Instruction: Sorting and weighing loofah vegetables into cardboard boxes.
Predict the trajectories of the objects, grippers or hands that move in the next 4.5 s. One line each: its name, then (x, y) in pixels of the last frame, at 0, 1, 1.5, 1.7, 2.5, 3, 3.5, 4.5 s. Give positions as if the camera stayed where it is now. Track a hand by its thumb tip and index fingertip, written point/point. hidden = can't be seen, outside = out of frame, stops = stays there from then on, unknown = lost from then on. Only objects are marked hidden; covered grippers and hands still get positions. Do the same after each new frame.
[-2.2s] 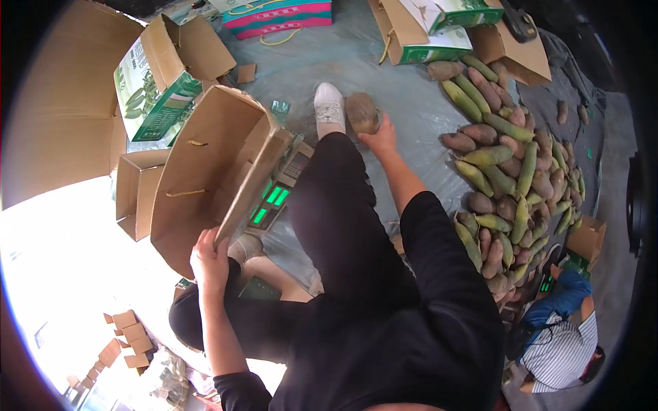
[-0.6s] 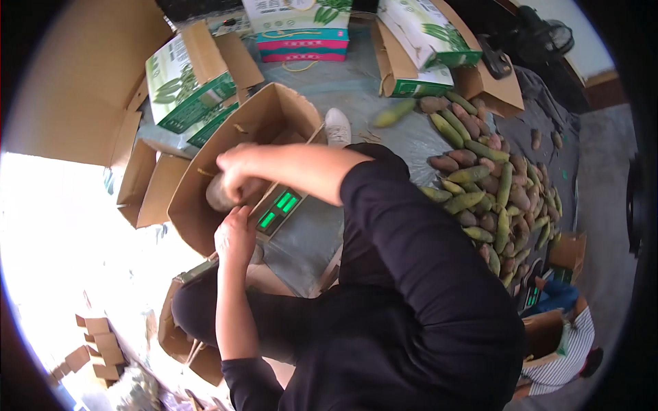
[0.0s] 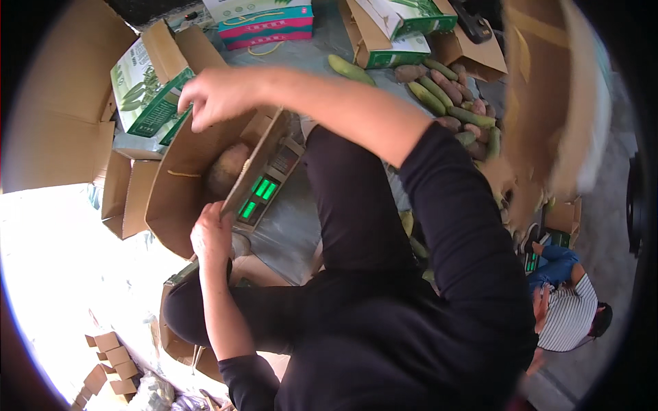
green loofah: hidden hidden (408, 216) (408, 196) (227, 100) hidden hidden (243, 171)
open cardboard box with yellow handles: (211, 175) (228, 149) (214, 158) (211, 159) (210, 167) (219, 159) stops
left hand: (226, 216)/(224, 204) (234, 205)/(230, 198) (228, 213)/(224, 202) (227, 218)/(221, 202) (223, 225)/(215, 216) (214, 225)/(208, 217) (210, 225)/(207, 219) (219, 226)/(216, 223)
right hand: (197, 132)/(185, 112) (411, 220)/(419, 217) (399, 221)/(407, 214) (402, 202)/(410, 189) (227, 125)/(214, 102) (384, 127)/(385, 113) (417, 225)/(423, 211) (415, 106)/(417, 87)

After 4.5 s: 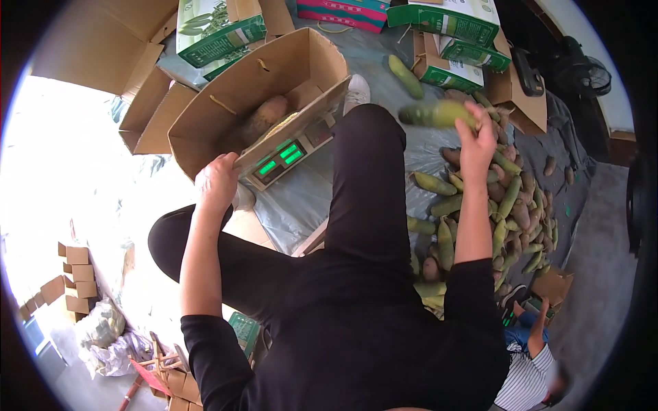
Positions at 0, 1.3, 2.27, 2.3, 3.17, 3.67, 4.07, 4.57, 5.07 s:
green loofah with thin stem: (437, 114) (232, 123) stops
green loofah: (419, 224) (419, 224) (407, 213) (407, 210) (329, 18) (340, 72) (330, 79) (320, 86) (313, 91)
long green loofah: hidden hidden hidden hidden (404, 189) (404, 189) (404, 189) (391, 185) (402, 160)
left hand: (237, 168)/(235, 165) (223, 167)/(220, 162) (230, 170)/(230, 165) (231, 170)/(232, 164) (235, 168)/(233, 160) (233, 169)/(230, 162) (229, 167)/(227, 162) (231, 170)/(229, 164) (235, 169)/(233, 162)
right hand: (459, 121)/(467, 106) (371, 208)/(375, 201) (395, 189)/(395, 193) (398, 190)/(399, 194) unknown

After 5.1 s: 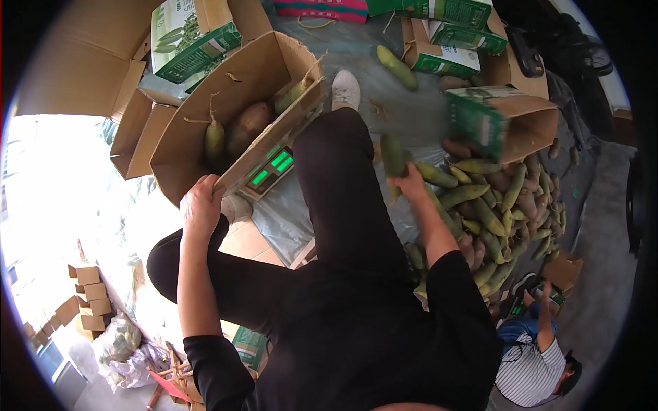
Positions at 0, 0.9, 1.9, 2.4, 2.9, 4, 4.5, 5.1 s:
long green loofah: (393, 159) (245, 97) (255, 102) stops
green and white printed carton: (501, 123) (501, 123) (489, 148) (471, 108) outside (180, 23) stops
open cardboard box with yellow handles: (236, 115) (225, 125) (235, 117) (232, 121) (230, 121) (233, 123) (225, 126) (233, 120)
right hand: (385, 180)/(396, 165) (270, 82)/(269, 81) (466, 158)/(473, 156) (479, 153)/(484, 138) outside (287, 13)/(286, 10) (400, 185)/(402, 181) (424, 212)/(434, 195)

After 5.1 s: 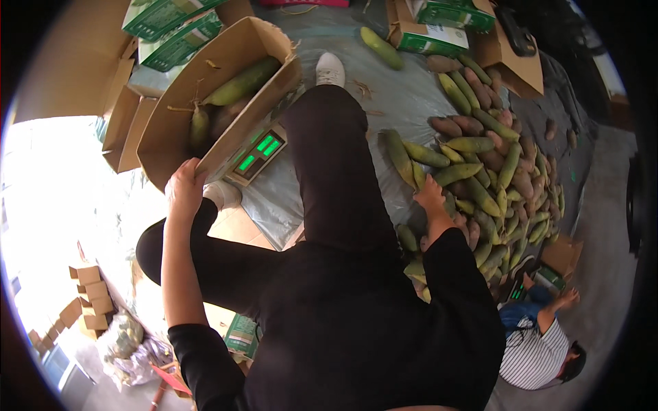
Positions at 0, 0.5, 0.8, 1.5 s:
green loofah: (419, 176) (413, 178) (411, 163) (223, 70)
right hand: (418, 193)/(428, 175) (417, 189)/(423, 177) (406, 167)/(415, 149) (278, 33)/(279, 5)

